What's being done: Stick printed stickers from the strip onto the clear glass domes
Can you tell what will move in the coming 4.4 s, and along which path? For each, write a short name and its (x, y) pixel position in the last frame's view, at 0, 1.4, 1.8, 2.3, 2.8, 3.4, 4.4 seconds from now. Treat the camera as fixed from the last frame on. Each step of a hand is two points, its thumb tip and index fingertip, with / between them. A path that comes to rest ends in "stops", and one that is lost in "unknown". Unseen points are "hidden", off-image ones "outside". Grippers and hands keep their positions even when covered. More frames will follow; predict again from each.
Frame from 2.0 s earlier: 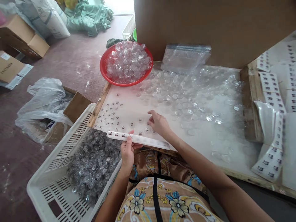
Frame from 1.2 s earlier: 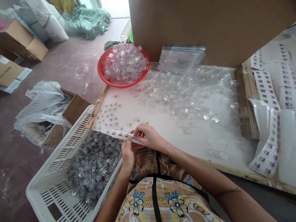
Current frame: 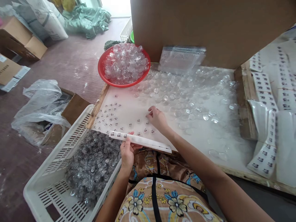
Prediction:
right hand: (149, 116)/(148, 113) (163, 119)/(159, 115) (167, 113)/(164, 109) (163, 114)/(160, 110) (150, 120)/(149, 115) (163, 112)/(160, 109) (151, 108)/(149, 109)

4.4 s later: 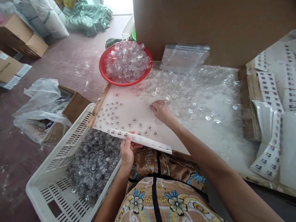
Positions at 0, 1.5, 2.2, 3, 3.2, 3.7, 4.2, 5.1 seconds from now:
white printed sticker strips: (141, 140) (144, 143) (138, 140) (140, 142) (139, 141) (148, 144) stops
left hand: (129, 136)/(134, 133) (140, 139)/(141, 136) (143, 140)/(143, 142) (145, 141)/(144, 142) (145, 141)/(144, 142) (145, 140)/(145, 137) stops
right hand: (152, 107)/(150, 108) (152, 118)/(150, 119) (130, 133)/(131, 133) (133, 133)/(133, 134) (134, 133)/(134, 134) (163, 121)/(165, 122) (154, 123)/(152, 119) (159, 107)/(161, 109)

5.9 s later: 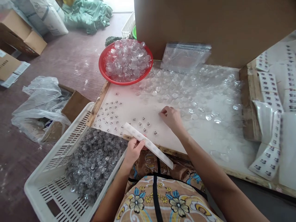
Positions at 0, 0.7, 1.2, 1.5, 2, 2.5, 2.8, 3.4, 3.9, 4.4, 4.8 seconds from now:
white printed sticker strips: (148, 144) (116, 169) (115, 133) (119, 130) (129, 126) (135, 124) (137, 125) (131, 128) (133, 132) (125, 135) (88, 145)
blank white backing strip: hidden hidden (116, 133) (119, 129) (131, 121) outside outside outside hidden hidden hidden
left hand: (146, 141)/(147, 137) (124, 136)/(125, 138) (127, 136)/(134, 136) (128, 132)/(129, 128) unknown
right hand: (162, 114)/(162, 113) (144, 125)/(139, 121) (143, 129)/(144, 131) (144, 129)/(145, 131) (151, 121)/(153, 123) outside outside (154, 112)/(150, 106) (137, 102)/(134, 96) (150, 129)/(146, 113) (121, 132)/(116, 118)

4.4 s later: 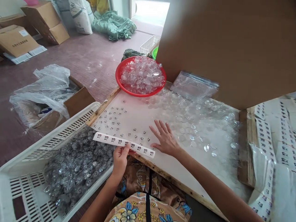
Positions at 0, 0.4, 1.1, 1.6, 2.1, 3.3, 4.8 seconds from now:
white printed sticker strips: (124, 144) (87, 145) (44, 154) (42, 153) (69, 140) (115, 128) (114, 130)
left hand: (129, 145)/(130, 145) (95, 143)/(96, 141) (52, 150)/(53, 148) (51, 148)/(52, 148) (81, 136)/(80, 135) (122, 128)/(122, 128) (122, 130)/(121, 131)
right hand: (149, 144)/(149, 127) (119, 140)/(118, 124) (113, 110)/(114, 103) (80, 156)/(79, 144) (139, 123)/(137, 117) (152, 132)/(147, 130) (151, 129)/(150, 129)

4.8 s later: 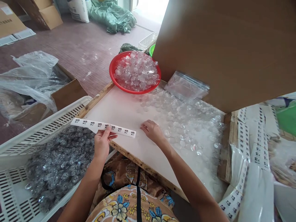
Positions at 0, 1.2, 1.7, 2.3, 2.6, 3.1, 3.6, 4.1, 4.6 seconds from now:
white printed sticker strips: (104, 126) (103, 126) (100, 128) (99, 129) (99, 129) (99, 129) (100, 129) (99, 129) (97, 129)
left hand: (111, 127)/(111, 127) (110, 126)/(109, 127) (107, 128)/(107, 129) (106, 129)/(106, 130) (106, 129)/(105, 130) (107, 129)/(106, 130) (107, 129)/(106, 130) (106, 129)/(106, 130) (104, 130)/(104, 130)
right hand: (142, 127)/(141, 126) (148, 126)/(145, 121) (143, 123)/(140, 119) (137, 118)/(133, 115) (146, 116)/(141, 112) (147, 118)/(144, 114) (147, 113)/(145, 114) (140, 114)/(137, 113) (136, 122)/(134, 119)

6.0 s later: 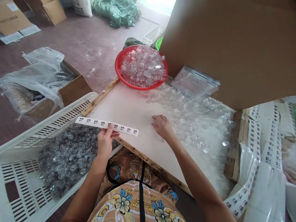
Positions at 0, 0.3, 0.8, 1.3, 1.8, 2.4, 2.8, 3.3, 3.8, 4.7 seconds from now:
white printed sticker strips: (107, 125) (108, 125) (108, 125) (110, 125) (113, 127) (110, 130) (108, 129) (110, 129) (110, 129) (107, 129)
left hand: (114, 125)/(113, 125) (115, 125)/(114, 125) (114, 125)/(114, 126) (117, 124)/(116, 125) (122, 128)/(123, 128) (119, 130)/(120, 130) (115, 129)/(116, 130) (116, 129)/(118, 130) (117, 129)/(118, 130) (115, 128)/(117, 128)
right hand: (154, 124)/(152, 119) (154, 125)/(153, 122) (160, 127)/(158, 127) (163, 136)/(163, 133) (144, 136)/(143, 133) (141, 135)/(140, 134) (139, 133)/(137, 134) (139, 108)/(139, 108) (137, 109)/(136, 109) (131, 129)/(131, 131)

